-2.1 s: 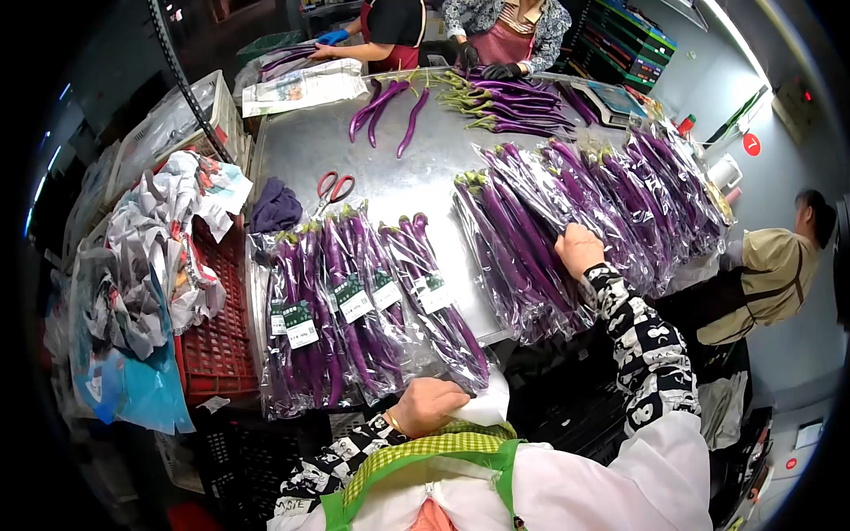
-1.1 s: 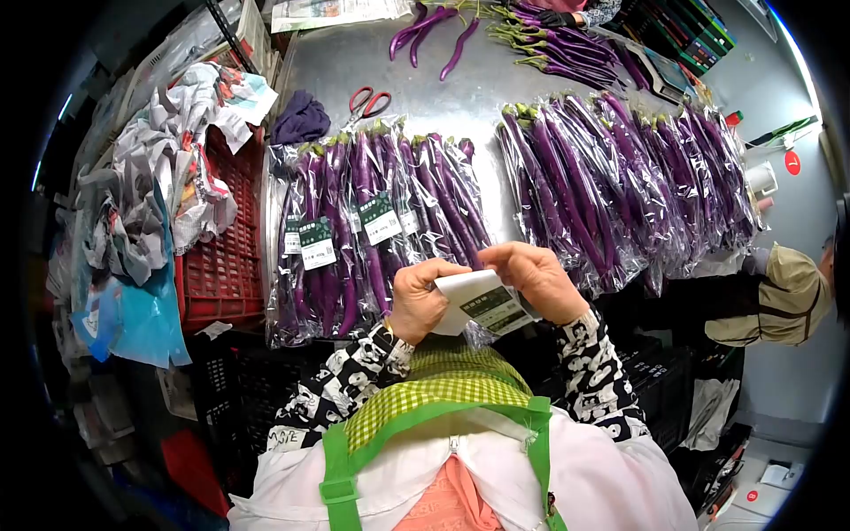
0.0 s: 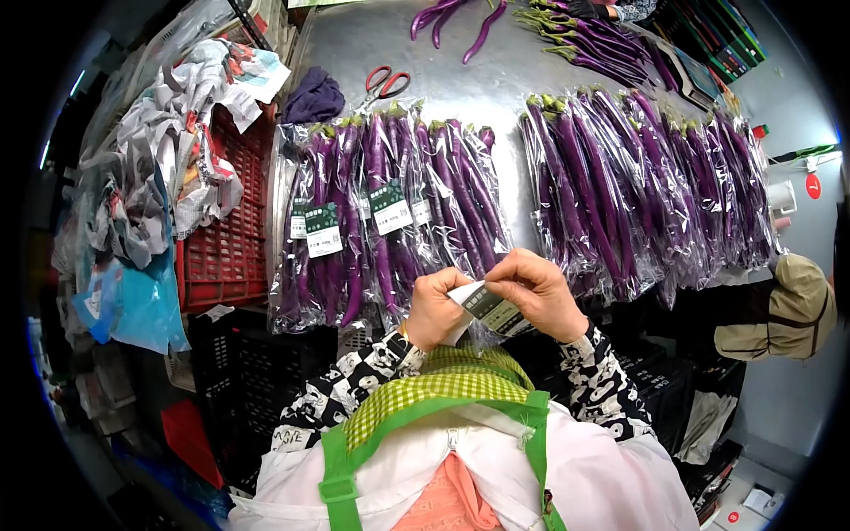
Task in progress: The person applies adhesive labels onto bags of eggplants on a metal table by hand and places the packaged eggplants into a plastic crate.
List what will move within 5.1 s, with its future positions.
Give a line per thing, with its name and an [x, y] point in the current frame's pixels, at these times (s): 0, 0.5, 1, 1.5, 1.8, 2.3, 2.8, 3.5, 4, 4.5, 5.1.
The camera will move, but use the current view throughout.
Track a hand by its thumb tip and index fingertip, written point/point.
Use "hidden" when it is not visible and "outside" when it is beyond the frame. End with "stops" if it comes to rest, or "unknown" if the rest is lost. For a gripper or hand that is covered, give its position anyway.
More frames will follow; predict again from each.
strip of adhesive labels: [486, 308] [459, 339] [505, 346] [538, 372] [477, 299] [477, 298] [469, 299] [461, 329] [509, 382] [466, 376] [468, 319]
bag of eggplants: [579, 189] [579, 189] [587, 191] [482, 182] [448, 203] [448, 203] [448, 203] [448, 203] [448, 203] hidden hidden
bag of eggplants: hidden hidden hidden [569, 187] [569, 187] [569, 187] [569, 187] [575, 183] [631, 170] [445, 200] [437, 212]
green and white label: [483, 301] [478, 216] [478, 217] hidden hidden hidden hidden hidden hidden hidden hidden
green and white label: hidden hidden hidden hidden [478, 302] [476, 298] [462, 291] [456, 214] [456, 214] hidden hidden
left hand: [483, 291]/[477, 289] [436, 326]/[430, 325] [495, 356]/[497, 337] [513, 402]/[532, 395] [469, 276]/[463, 281] [471, 265]/[469, 249] [465, 282]/[453, 279] [445, 314]/[434, 298] [497, 401]/[502, 385] [474, 382]/[484, 363] [467, 299]/[458, 309]
right hand: [493, 288]/[493, 280] [477, 196]/[502, 156] [587, 212]/[619, 206] [479, 192]/[502, 191] [485, 217]/[500, 211] [482, 280]/[478, 261] [468, 275]/[472, 265] [560, 235]/[588, 220] [643, 172]/[643, 175] [417, 287]/[425, 248] [475, 302]/[471, 276]

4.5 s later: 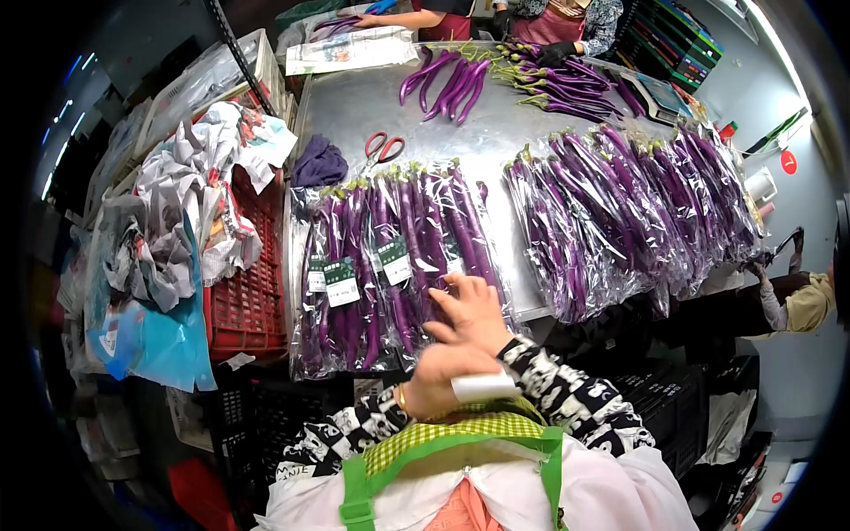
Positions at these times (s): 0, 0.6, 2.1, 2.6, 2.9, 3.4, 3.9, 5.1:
strip of adhesive labels: [485, 388] [481, 340] [462, 379] [589, 312] [647, 297] [587, 255] [571, 257] [575, 269]
bag of eggplants: [449, 246] [445, 252] [454, 257] [450, 248] [450, 248] [450, 248] [450, 248] [455, 263]
bag of eggplants: hidden hidden hidden [587, 214] [587, 214] [594, 192] [594, 182] [579, 224]
green and white label: hidden [472, 331] [446, 262] [450, 257] stops
left hand: [493, 393]/[499, 374] [477, 325]/[470, 335] [447, 382]/[447, 375] [607, 281]/[596, 266] [625, 265]/[622, 260] [545, 212]/[545, 208] [544, 209]/[546, 207] [460, 256]/[421, 241]
right hand: [431, 325]/[435, 290] [485, 323]/[479, 302] [447, 243]/[460, 217] [651, 298]/[589, 322] [679, 289]/[671, 307] [589, 205]/[601, 170] [584, 194]/[606, 149] [580, 359]/[581, 357]

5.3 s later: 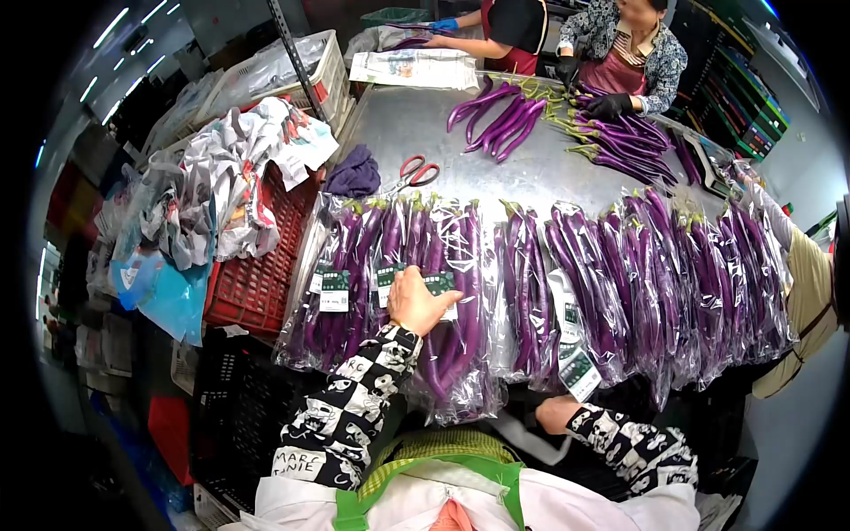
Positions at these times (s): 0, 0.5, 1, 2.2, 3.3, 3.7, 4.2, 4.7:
bag of eggplants: hidden hidden hidden [447, 301] hidden hidden [278, 287] [198, 426]
bag of eggplants: hidden hidden [448, 307] [389, 304] [229, 411] [247, 416] stops
bag of eggplants: [449, 303] [462, 307] [376, 316] [350, 357] [232, 428] [268, 435] [298, 447] [238, 476]
green and white label: hidden hidden hidden [444, 314] hidden hidden [323, 325] [226, 424]
green and white label: hidden hidden [444, 303] [396, 329] [266, 405] [251, 413] stops
green and white label: [440, 293] [457, 303] [361, 314] [354, 379] [227, 430] [271, 429] [305, 449] hidden
left hand: [456, 294]/[416, 275] [471, 298]/[428, 251] [348, 272]/[371, 281] [336, 348]/[365, 328] [212, 434]/[216, 432] [260, 437]/[266, 428] [290, 444]/[300, 444] [242, 424]/[232, 422]
right hand: [546, 423]/[549, 422] [492, 324]/[492, 329] [464, 315]/[502, 308] [381, 336]/[386, 322] [478, 306]/[506, 313] [480, 304]/[503, 307] [336, 352]/[340, 330] [220, 421]/[208, 402]

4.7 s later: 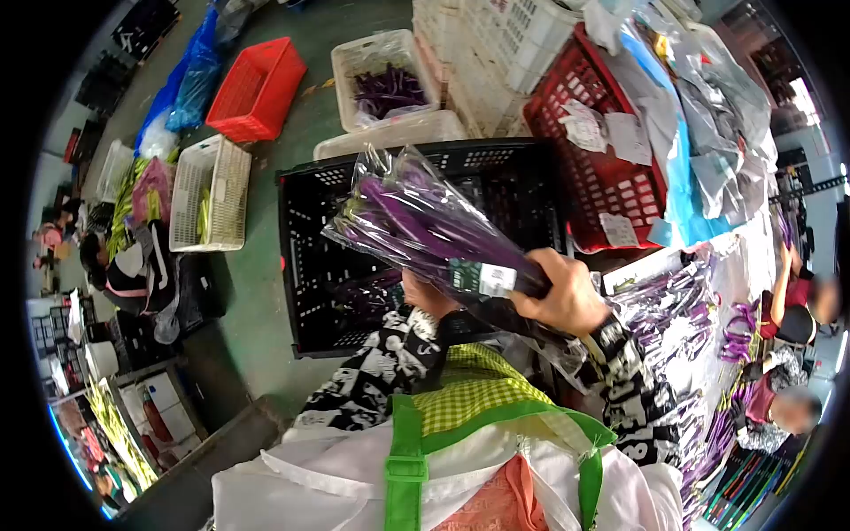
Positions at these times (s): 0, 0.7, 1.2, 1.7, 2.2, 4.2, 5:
bag of eggplants: [445, 232] [416, 220] [409, 251] [528, 298] hidden hidden hidden
bag of eggplants: [445, 263] [425, 301] [568, 305] [644, 324] [667, 343] [406, 302] [404, 310]
bag of eggplants: hidden hidden hidden [715, 390] [680, 374] [665, 352] [563, 307]
green and white label: [483, 277] [391, 231] [401, 249] hidden hidden hidden hidden
left hand: [467, 272]/[449, 248] [370, 239]/[382, 235] [375, 244]/[390, 245] [564, 319]/[582, 308] [656, 362]/[663, 332] [375, 288]/[384, 284] [394, 303]/[395, 301]
right hand: [517, 295]/[530, 257] [522, 353]/[525, 323] [598, 389]/[615, 366] [631, 411]/[654, 393] [679, 368]/[671, 376] [683, 345]/[682, 343] [599, 383]/[625, 341]

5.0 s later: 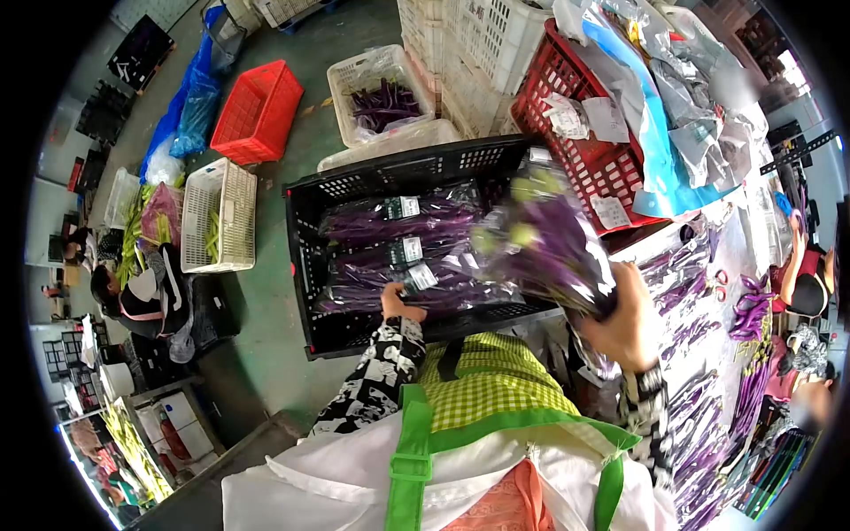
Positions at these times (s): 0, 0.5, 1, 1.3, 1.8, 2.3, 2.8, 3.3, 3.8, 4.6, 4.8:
strip of adhesive labels: [665, 444] [665, 444] [665, 444] [665, 444] [665, 444] hidden hidden hidden hidden [681, 429] [684, 438]
bag of eggplants: [551, 246] [419, 249] [435, 256] [435, 256] [435, 256] [435, 256] [435, 256] hidden hidden hidden hidden
bag of eggplants: hidden hidden [690, 346] [676, 349] [690, 354] [666, 354] [723, 293] [479, 184] [560, 235] hidden hidden
bag of eggplants: [655, 294] [655, 294] [655, 294] [655, 294] [655, 294] [666, 310] [676, 327] [432, 249] [413, 231] hidden hidden
bag of eggplants: [636, 259] [636, 259] [636, 259] [636, 259] [643, 262] [630, 324] [535, 297] [409, 261] [389, 225] hidden hidden
left hand: [405, 278]/[406, 279] [401, 309]/[400, 309] [440, 296]/[435, 285] [645, 275]/[635, 253] [670, 282]/[659, 274] [680, 324]/[676, 312] [647, 349]/[666, 328] [460, 253]/[449, 255] [457, 257]/[458, 265] [654, 347]/[653, 342] [673, 388]/[689, 376]
right hand: [593, 308]/[608, 261] [415, 266]/[404, 231] [609, 299]/[624, 286] [682, 337]/[685, 356] [680, 348]/[676, 349] [673, 352]/[674, 344] [690, 324]/[693, 303] [490, 197]/[469, 177] [544, 300]/[546, 287] [665, 442]/[660, 451] [678, 446]/[670, 450]

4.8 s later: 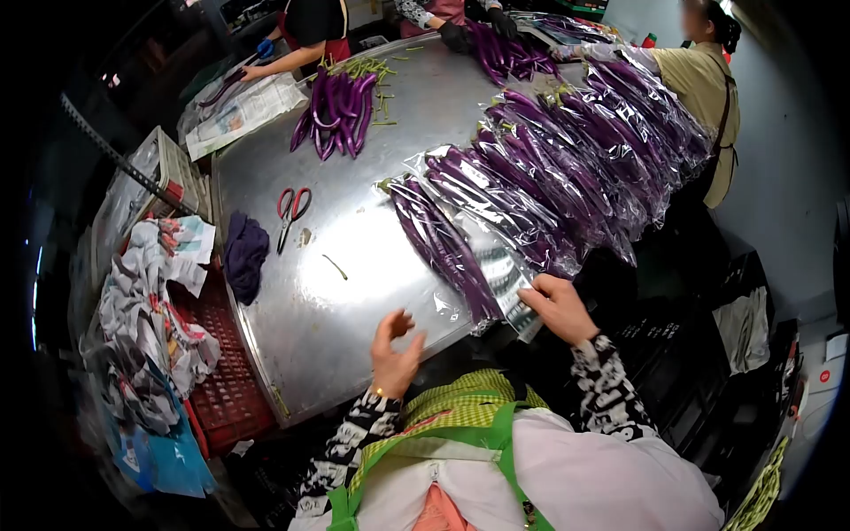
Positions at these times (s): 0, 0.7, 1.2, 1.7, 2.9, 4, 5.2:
strip of adhesive labels: [509, 285] [535, 430] [463, 401] [435, 359] [406, 349] [416, 357] [401, 344]
bag of eggplants: [489, 212] [489, 212] [489, 212] [489, 212] [489, 212] [489, 212] [380, 264]
bag of eggplants: [442, 252] [442, 252] [403, 249] [301, 284] stops
green and white label: hidden hidden hidden [441, 336] [421, 341] [321, 317] [321, 317]
left hand: [423, 336]/[402, 310] [514, 417]/[526, 404] [460, 387]/[463, 382] [413, 319]/[421, 315] [413, 327]/[410, 324] [399, 356]/[407, 343] [400, 329]/[401, 318]
right hand: [525, 293]/[534, 298] [640, 337]/[621, 335] [423, 304]/[417, 274] [415, 298]/[411, 292] [411, 323]/[407, 316] [361, 281]/[375, 237] [411, 285]/[419, 269]

